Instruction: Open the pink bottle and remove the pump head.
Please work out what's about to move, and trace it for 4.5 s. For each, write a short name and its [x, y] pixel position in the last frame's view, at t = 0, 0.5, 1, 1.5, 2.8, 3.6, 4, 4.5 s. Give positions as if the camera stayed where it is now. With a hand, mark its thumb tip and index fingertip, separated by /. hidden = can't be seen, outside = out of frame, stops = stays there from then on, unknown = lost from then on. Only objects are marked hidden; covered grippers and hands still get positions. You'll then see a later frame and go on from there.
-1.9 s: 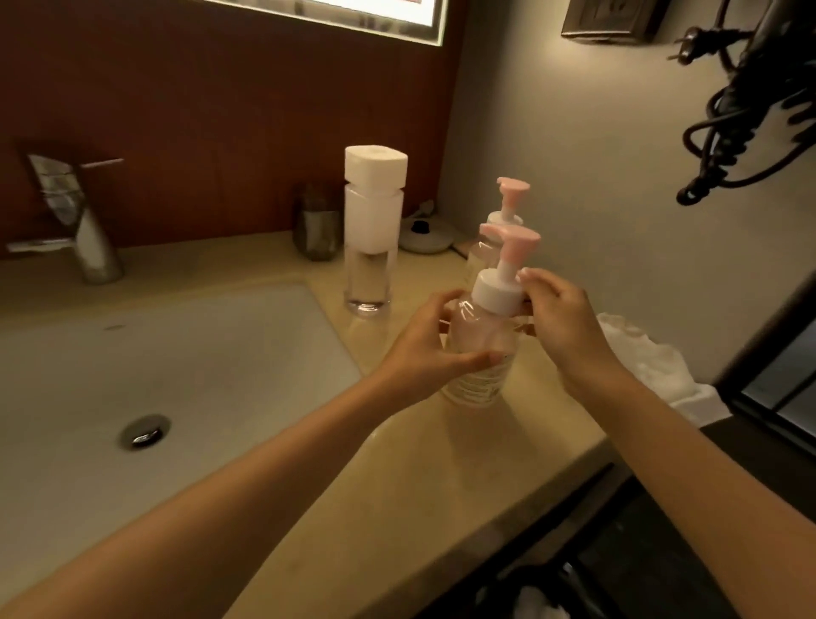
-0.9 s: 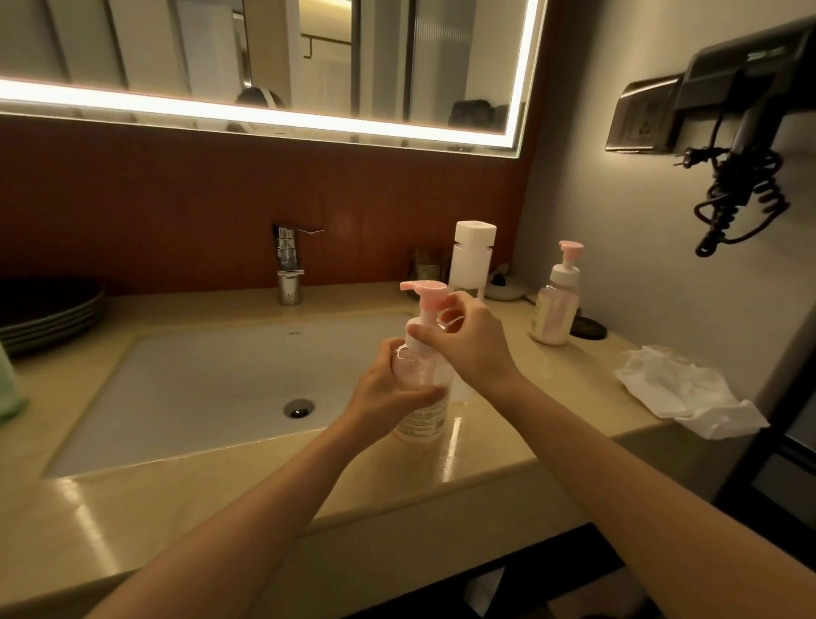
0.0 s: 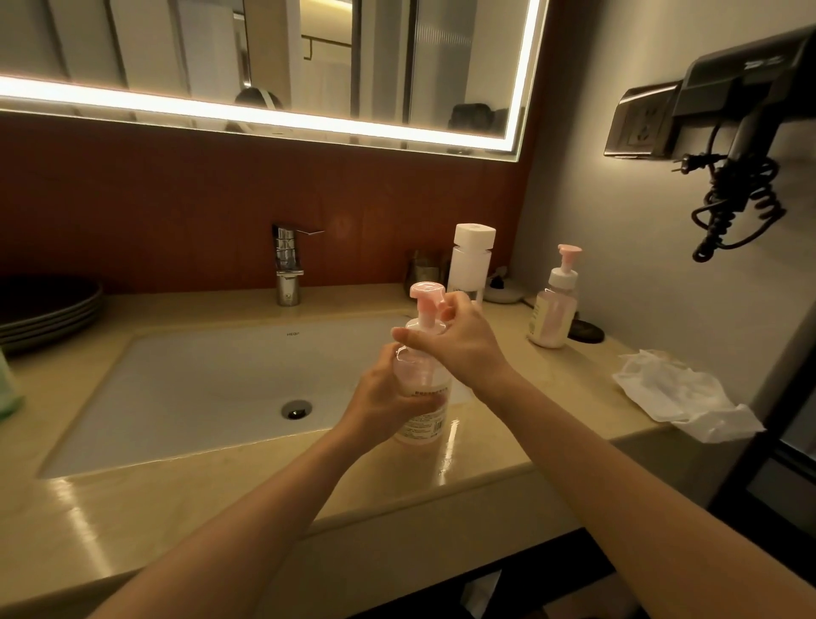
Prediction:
clear pink bottle: [422, 394] [422, 394] [422, 393] [421, 395] [420, 391] [472, 385] [519, 348] [508, 313]
pink and white pump head: [427, 318] [427, 317] [428, 317] [427, 318] [426, 317] [591, 305] [556, 359] [544, 357]
left hand: [446, 394]/[418, 341] [444, 394]/[416, 341] [444, 396]/[416, 343] [442, 399]/[416, 346] [440, 400]/[415, 346] [485, 403]/[457, 345] [524, 368]/[496, 322] [506, 318]/[464, 293]
right hand: [393, 325]/[433, 296] [395, 323]/[434, 301] [398, 321]/[438, 296] [398, 326]/[433, 295] [399, 330]/[425, 297] [572, 292]/[577, 317] [529, 355]/[541, 369] [556, 298]/[565, 309]

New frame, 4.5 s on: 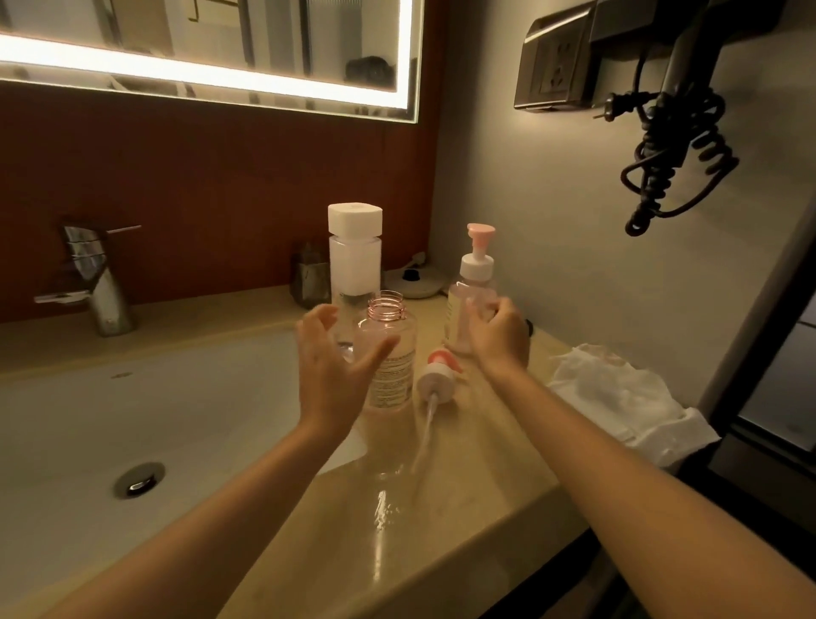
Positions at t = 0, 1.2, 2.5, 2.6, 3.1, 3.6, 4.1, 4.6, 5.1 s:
clear pink bottle: [468, 316] [506, 396] [301, 501] [303, 502] [300, 497] [298, 500] [297, 503] stops
pink and white pump head: [478, 257] [529, 312] [259, 411] stops
left hand: [398, 334]/[341, 302] [422, 392]/[400, 362] [335, 535]/[280, 440] [335, 535]/[280, 440] [335, 532]/[278, 434] [335, 534]/[276, 435] [335, 536]/[276, 436] [335, 540]/[273, 441] [335, 543]/[276, 444]
right hand: [469, 295]/[483, 306] [494, 332]/[521, 309] [262, 401]/[286, 348] [232, 407]/[279, 347] [224, 408]/[290, 333] [223, 402]/[305, 314] [219, 413]/[310, 344] [217, 402]/[309, 330] [225, 403]/[313, 337]

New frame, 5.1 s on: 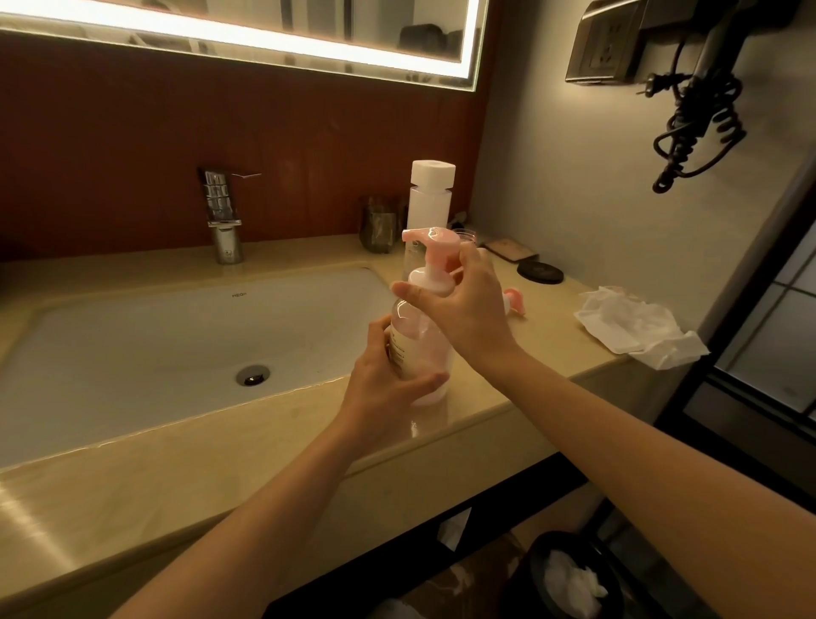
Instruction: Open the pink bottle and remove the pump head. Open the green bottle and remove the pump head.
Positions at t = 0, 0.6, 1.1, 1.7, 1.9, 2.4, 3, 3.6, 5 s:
clear pink bottle: [421, 352] [420, 352] [420, 352] [419, 352] [419, 351] [419, 352] [426, 348] [463, 334] [498, 324]
pink and white pump head: [433, 268] [434, 270] [432, 271] [432, 270] [432, 271] [434, 271] [449, 253] [589, 263] [548, 322]
left hand: [448, 372]/[407, 315] [447, 372]/[407, 315] [447, 373]/[407, 313] [448, 371]/[408, 314] [448, 372]/[407, 315] [449, 373]/[409, 314] [453, 379]/[415, 317] [479, 372]/[445, 312] [448, 313]/[409, 267]
right hand: [394, 277]/[437, 245] [407, 281]/[433, 252] [418, 284]/[429, 253] [407, 277]/[441, 246] [406, 283]/[437, 256] [411, 280]/[437, 258] [418, 267]/[447, 243] [579, 249]/[575, 265] [544, 241]/[545, 244]

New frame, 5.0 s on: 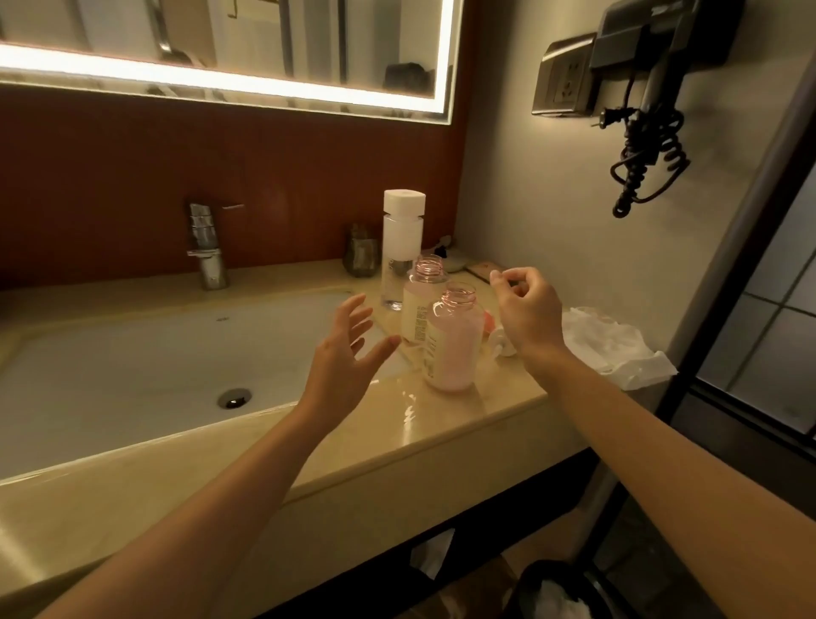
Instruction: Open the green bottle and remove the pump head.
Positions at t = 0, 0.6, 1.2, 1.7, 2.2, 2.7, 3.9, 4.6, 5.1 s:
left hand: [401, 337]/[369, 292] outside outside outside outside outside outside outside outside
right hand: [497, 266]/[502, 270] [108, 304]/[140, 289] outside outside outside outside outside outside outside

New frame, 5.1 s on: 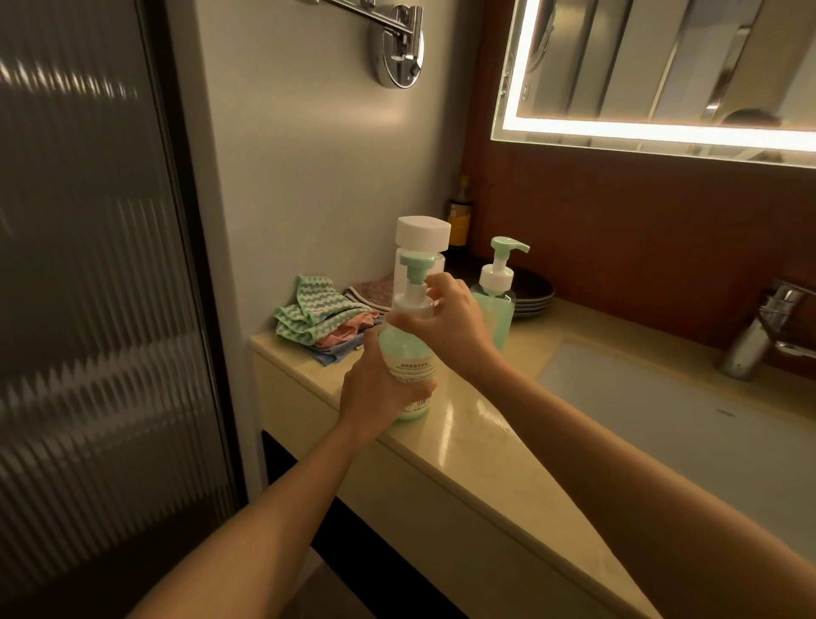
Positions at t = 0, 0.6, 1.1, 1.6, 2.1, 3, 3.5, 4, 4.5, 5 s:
clear green bottle: [407, 370] [407, 370] [407, 370] [407, 370] [407, 370] [408, 371] [409, 364] [408, 359] [396, 347] [388, 350]
green and white pump head: [414, 290] [412, 290] [413, 292] [414, 290] [415, 290] [413, 291] [440, 254] [552, 229] [455, 346] [448, 356]
left hand: [437, 384]/[389, 325] [436, 385]/[392, 329] [436, 386]/[391, 329] [436, 385]/[391, 328] [437, 387]/[391, 327] [437, 388]/[390, 327] [439, 385]/[392, 328] [437, 385]/[392, 325] [426, 374]/[382, 314] [410, 342]/[353, 314]
right hand: [386, 307]/[417, 273] [394, 306]/[410, 277] [391, 311]/[405, 284] [391, 308]/[408, 271] [383, 306]/[412, 276] [387, 311]/[421, 276] [419, 269]/[432, 250] [531, 233]/[541, 227] [436, 350]/[451, 361] [456, 332]/[462, 358]

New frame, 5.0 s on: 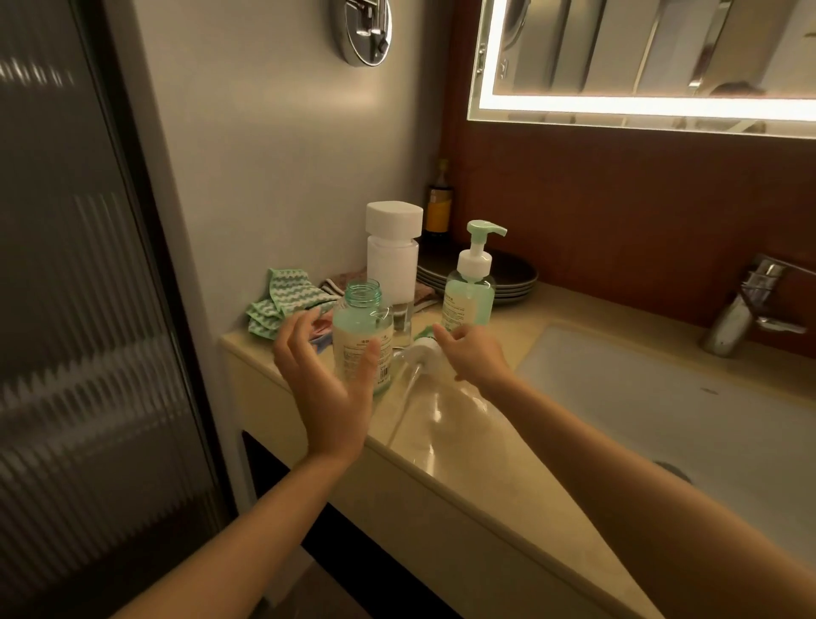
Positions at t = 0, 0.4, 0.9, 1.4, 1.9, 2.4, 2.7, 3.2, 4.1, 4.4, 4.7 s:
clear green bottle: [468, 303] [468, 303] [468, 315] [485, 351] [478, 382] stops
green and white pump head: [477, 251] [477, 251] [476, 251] [495, 277] [495, 301] stops
left hand: [379, 335]/[319, 307] [493, 323]/[456, 285] [498, 294]/[456, 270] [518, 335]/[473, 297] [510, 375]/[459, 321] [512, 383]/[457, 322] [512, 383]/[454, 320] [513, 386]/[456, 324] [513, 386]/[454, 331] [513, 387]/[455, 331] [511, 389]/[456, 337]
right hand: [434, 322]/[442, 348] [525, 304]/[519, 321] [553, 303]/[544, 316] [523, 290]/[525, 299] [462, 304]/[482, 290] [462, 314]/[487, 286] [458, 310]/[491, 283] [456, 309]/[490, 285] [463, 308]/[498, 273] [464, 308]/[492, 271] [481, 311]/[491, 276]

